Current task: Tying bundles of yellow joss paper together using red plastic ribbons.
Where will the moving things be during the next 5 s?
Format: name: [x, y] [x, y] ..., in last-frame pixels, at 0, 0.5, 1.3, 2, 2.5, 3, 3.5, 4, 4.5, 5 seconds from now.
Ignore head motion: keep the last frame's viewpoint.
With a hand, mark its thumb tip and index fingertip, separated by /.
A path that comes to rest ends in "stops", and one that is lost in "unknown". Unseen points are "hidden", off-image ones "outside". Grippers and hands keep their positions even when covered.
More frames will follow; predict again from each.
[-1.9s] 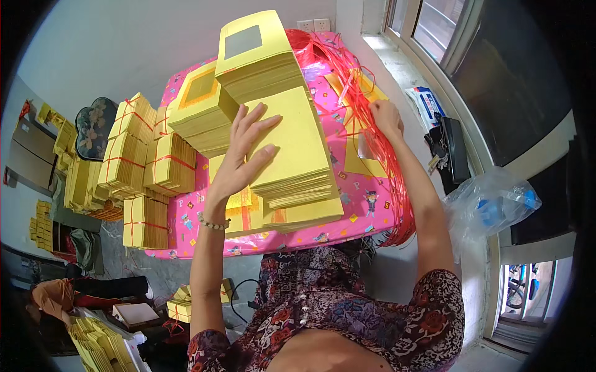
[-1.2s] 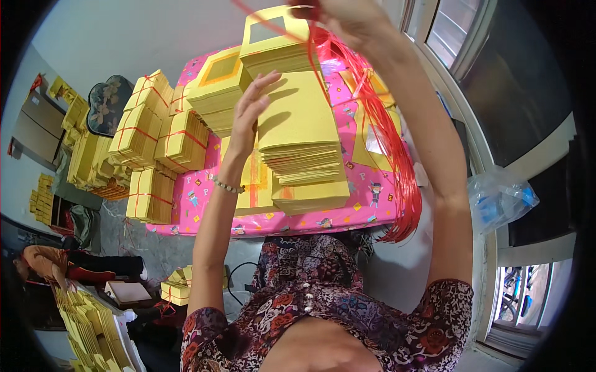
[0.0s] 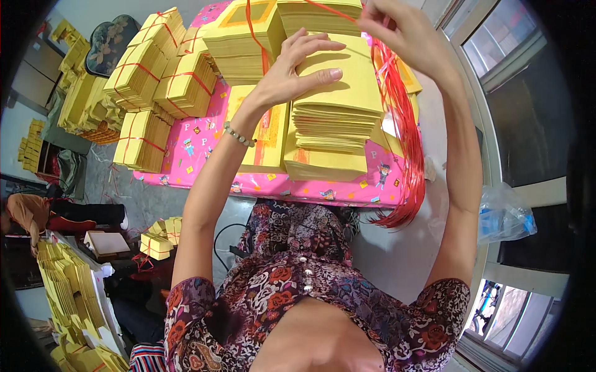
stack of yellow joss paper: [335, 95] [335, 95] [335, 95] [327, 89] [315, 89] [314, 89] [310, 88] [307, 86] stops
red plastic ribbon strand: [321, 7] [306, 51] [339, 66] [325, 72] [310, 69] [312, 69] [310, 68] [300, 70] [299, 79] [305, 95]
left hand: [341, 82]/[339, 48] [318, 56]/[331, 51] [306, 52]/[327, 61] [268, 52]/[292, 66] [266, 73]/[277, 66] [279, 82]/[292, 87] [283, 84]/[292, 88] [281, 82]/[296, 85] [283, 77]/[301, 80] [256, 69]/[277, 69]
right hand: [366, 24]/[370, 24] [328, 19]/[325, 19] [391, 81]/[385, 89] [358, 99]/[353, 110] [352, 101]/[344, 108] [354, 100]/[345, 110] [351, 100]/[345, 109] [348, 102]/[342, 109] [355, 102]/[342, 107] [374, 83]/[360, 83]

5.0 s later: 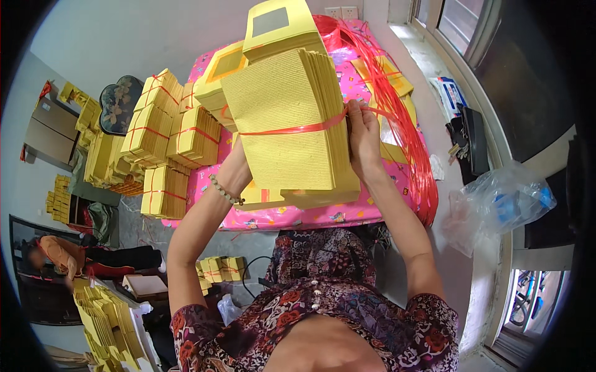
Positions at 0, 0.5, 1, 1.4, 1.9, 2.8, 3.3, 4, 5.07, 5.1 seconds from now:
stack of yellow joss paper: [289, 121] [299, 109] [319, 122] [315, 112] [318, 124] [322, 134] [324, 133] [324, 133] [318, 125] [318, 126]
red plastic ribbon strand: [291, 130] [220, 85] [219, 86] [246, 120] [288, 148] [267, 91] [272, 54] [289, 55] [304, 75] [304, 76]
left hand: [242, 117]/[261, 113] [260, 87]/[279, 83] [257, 76]/[280, 72] [258, 93]/[284, 90] [280, 119]/[292, 112] [303, 85]/[313, 83] [317, 82]/[315, 86] [319, 82]/[319, 80] [293, 63]/[287, 73] [292, 63]/[285, 75]
right hand: [353, 101]/[341, 104] [348, 69]/[337, 79] [348, 61]/[337, 67] [335, 60]/[328, 66] [334, 70]/[329, 74] [295, 84]/[299, 75] [296, 65]/[303, 65] [291, 78]/[281, 72] [339, 152]/[349, 96] [338, 152]/[348, 96]

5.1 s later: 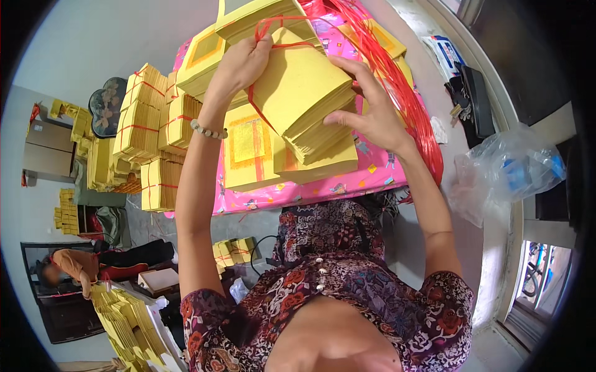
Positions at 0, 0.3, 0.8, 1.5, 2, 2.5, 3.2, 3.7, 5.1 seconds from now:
left hand: [268, 34]/[264, 48] [265, 34]/[258, 59] [265, 34]/[258, 56] [265, 32]/[257, 60] [270, 29]/[262, 48] [268, 27]/[273, 27] [271, 31]/[261, 49] [273, 32]/[261, 48] [263, 32]/[267, 41]
right hand: [328, 120]/[332, 59] [326, 119]/[331, 59] [325, 118]/[330, 59] [334, 80]/[334, 64] [329, 72]/[335, 63] [330, 71]/[336, 61] [338, 110]/[334, 58] [335, 111]/[333, 60] [328, 141]/[351, 71]

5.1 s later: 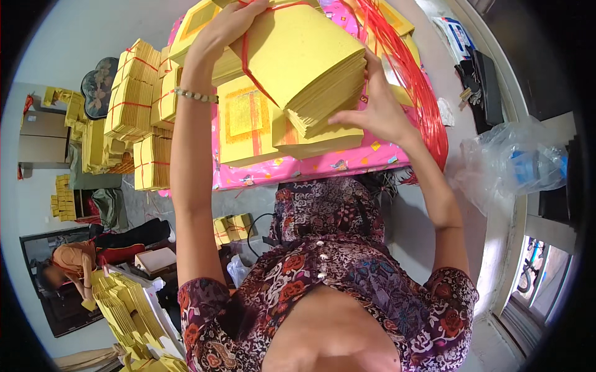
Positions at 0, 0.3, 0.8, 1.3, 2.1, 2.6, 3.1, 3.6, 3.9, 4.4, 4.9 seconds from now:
red plastic ribbon strand: [277, 7] [279, 9] [241, 51] [240, 53] [285, 11] [284, 7] [295, 4] [299, 29] [297, 35] [294, 34] [294, 40]
left hand: [262, 0]/[266, 10] [263, 9]/[261, 17] [263, 3]/[261, 24] [262, 6]/[258, 29] [267, 6]/[272, 18] outside/[268, 6] outside/[287, 6] [261, 39]/[274, 35] [252, 48]/[268, 47] [248, 25]/[266, 25] [246, 31]/[262, 32]
right hand: [330, 115]/[358, 41] [323, 121]/[351, 49] [320, 117]/[346, 49] [319, 117]/[347, 50] [323, 116]/[346, 50] outside outside [352, 5]/[350, 10] [348, 15]/[347, 20] [343, 8]/[347, 19] [354, 11]/[354, 22]

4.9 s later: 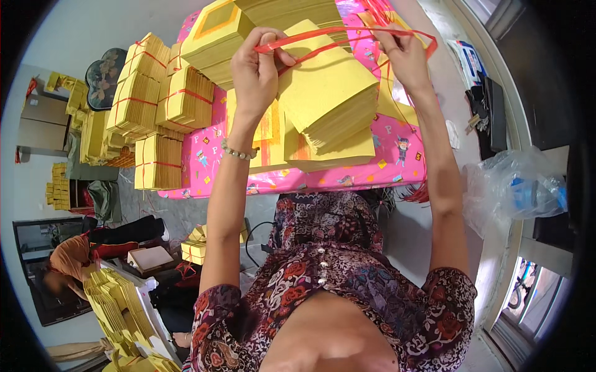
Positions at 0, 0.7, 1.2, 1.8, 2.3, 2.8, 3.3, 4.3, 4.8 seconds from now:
stack of yellow joss paper: [326, 88] [326, 88] [326, 88] [322, 84] [324, 82] [314, 69] [314, 70] [324, 85] [324, 95]
red plastic ribbon strand: [315, 52] [308, 57] [311, 59] [314, 61] [317, 58] [296, 58] [311, 69] [330, 83] [328, 91]
left hand: [269, 38]/[285, 40] [274, 26]/[288, 35] [279, 3]/[290, 11] [296, 33]/[298, 45] [300, 33]/[303, 40] [270, 24]/[286, 32] [234, 41]/[266, 30] [262, 89]/[265, 63] [263, 110]/[261, 89]
right hand: [376, 28]/[374, 39] [381, 130]/[369, 135] [370, 136]/[362, 145] [359, 137]/[354, 144] [368, 133]/[361, 142] [391, 110]/[381, 114] [381, 81]/[378, 84] [389, 95]/[387, 78] [390, 104]/[388, 105]

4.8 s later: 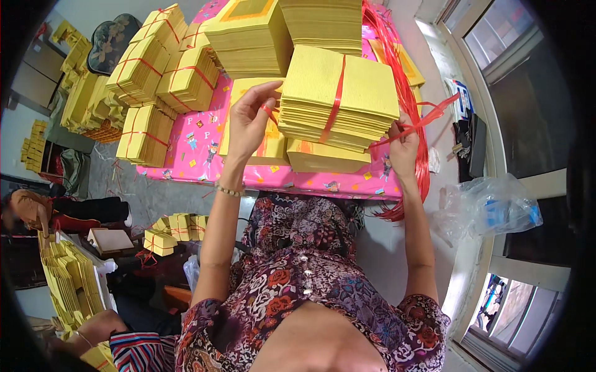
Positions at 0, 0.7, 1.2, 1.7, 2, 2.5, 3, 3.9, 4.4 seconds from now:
stack of yellow joss paper: [337, 98] [339, 97] [351, 102] [349, 102] [347, 102] [343, 100] stops
red plastic ribbon strand: [337, 98] [332, 98] [336, 62] [337, 66] [331, 126] [327, 139] [331, 123] [342, 120] [342, 120]
left hand: [273, 101]/[277, 80] [311, 113]/[304, 66] [342, 114]/[358, 91] [342, 113]/[355, 95] [338, 105]/[348, 89] [327, 99]/[348, 88] [331, 99]/[351, 89] [339, 98]/[353, 86] [338, 98]/[353, 85]
right hand: [387, 121]/[385, 122] [402, 119]/[393, 114] [393, 154]/[389, 143] [383, 191]/[378, 179] [321, 206]/[309, 194] [176, 296]/[150, 288] [261, 244]/[250, 234] [244, 162]/[237, 152] [235, 167]/[232, 159]

